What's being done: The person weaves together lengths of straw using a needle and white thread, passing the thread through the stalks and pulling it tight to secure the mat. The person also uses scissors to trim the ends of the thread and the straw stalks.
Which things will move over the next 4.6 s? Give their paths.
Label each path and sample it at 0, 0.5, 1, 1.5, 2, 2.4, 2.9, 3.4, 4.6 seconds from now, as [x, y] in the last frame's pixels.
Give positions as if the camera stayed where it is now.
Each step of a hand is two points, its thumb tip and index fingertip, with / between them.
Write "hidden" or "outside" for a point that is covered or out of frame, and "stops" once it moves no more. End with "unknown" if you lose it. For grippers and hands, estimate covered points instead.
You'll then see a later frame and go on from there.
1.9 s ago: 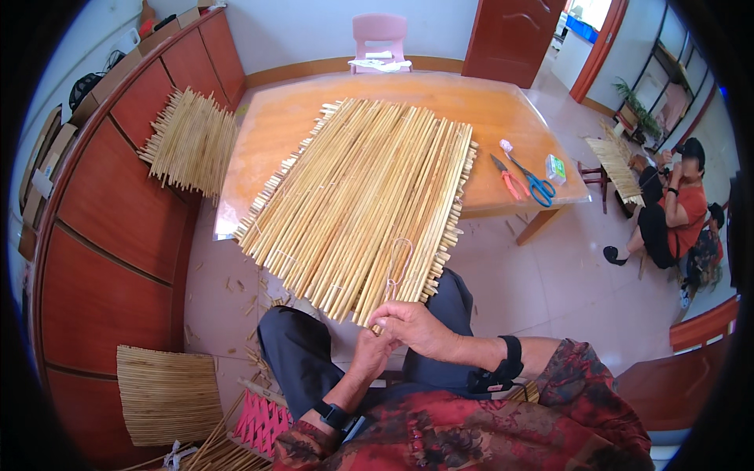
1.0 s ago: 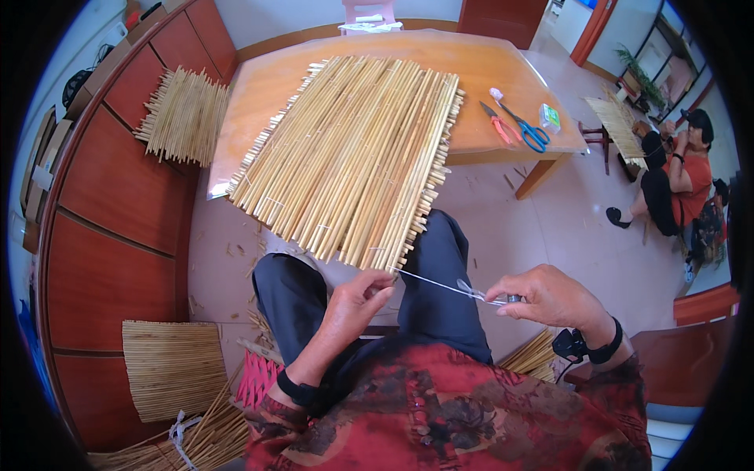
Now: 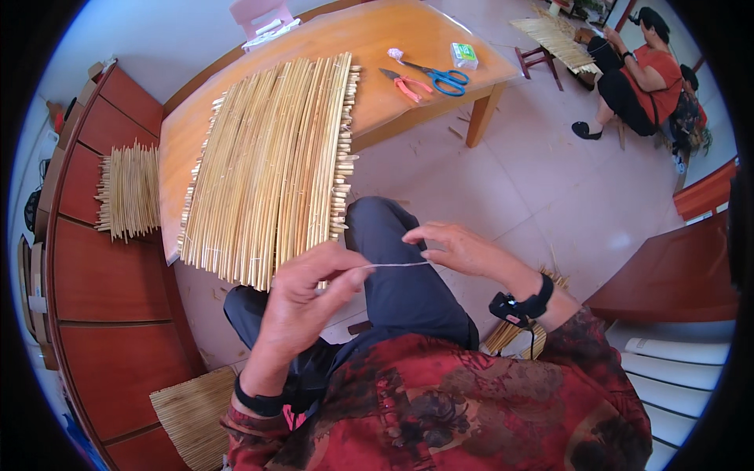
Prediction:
woven straw mat: [271, 167] [271, 167] [271, 167] [271, 167] [271, 167] [271, 167] [271, 167] [271, 167] [275, 189]
white thread with needle: [398, 265] [336, 285] [320, 304] [372, 277] [378, 256] [395, 224] [497, 197] [361, 265] [350, 276]
left hand: [365, 281]/[367, 277] [214, 309]/[220, 308] [201, 319]/[206, 324] [196, 307]/[199, 313] [198, 306]/[201, 312] [242, 285]/[247, 292] [366, 279]/[366, 277] [299, 310]/[303, 307] [328, 286]/[338, 276]
right hand: [427, 253]/[409, 244] [420, 241]/[405, 234] [413, 292]/[406, 289] [504, 249]/[500, 250] [529, 212]/[526, 213] [587, 151]/[583, 148] [643, 104]/[636, 92] [414, 186]/[403, 142] [362, 274]/[350, 266]

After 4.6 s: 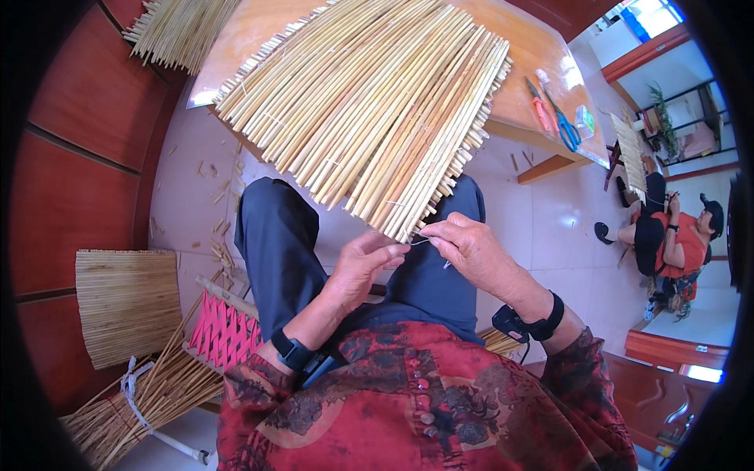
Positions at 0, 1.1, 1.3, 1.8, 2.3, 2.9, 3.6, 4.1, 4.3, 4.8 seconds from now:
white thread with needle: [422, 241] [430, 237] [450, 239] [424, 248] [438, 218] [417, 230] stops
left hand: [391, 239]/[398, 232] [412, 237]/[410, 223] [413, 235]/[410, 222] [376, 219]/[387, 225] [383, 215]/[386, 221] [402, 239]/[408, 235] stops
right hand: [436, 247]/[428, 232] [442, 233]/[432, 225] [465, 211]/[462, 212] [435, 244]/[429, 249] [468, 207]/[465, 212] [434, 235]/[428, 225] [435, 228]/[423, 223] [439, 228]/[439, 228] stops

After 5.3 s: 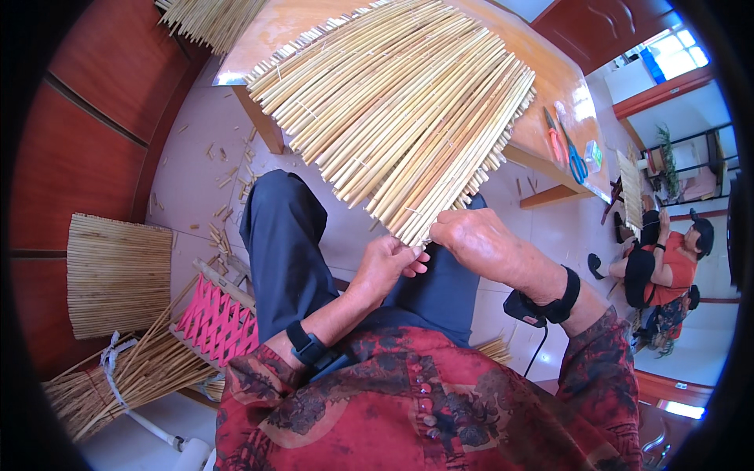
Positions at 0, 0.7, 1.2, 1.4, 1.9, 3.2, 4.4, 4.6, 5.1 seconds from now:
left hand: [419, 247]/[422, 248] [407, 237]/[409, 234] [412, 229]/[406, 227] [412, 230]/[406, 227] [411, 231]/[406, 230] [411, 229]/[405, 230] [411, 225]/[405, 221] stops

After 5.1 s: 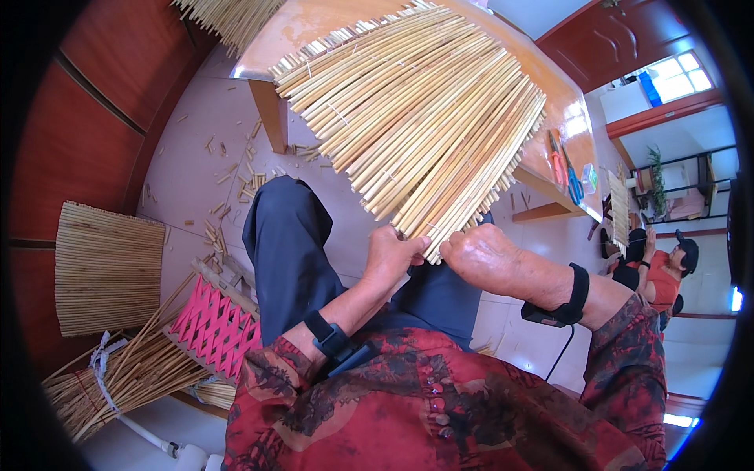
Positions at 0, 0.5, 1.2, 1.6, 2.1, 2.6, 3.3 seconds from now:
woven straw mat: [415, 120] [416, 119] [416, 119] [416, 120] [417, 119] [420, 116] [448, 128]
right hand: [460, 260]/[460, 255] [458, 260]/[460, 257] [456, 258]/[456, 257] [451, 259]/[451, 257] [434, 256]/[437, 250] [430, 253]/[433, 247] [470, 264]/[489, 233]

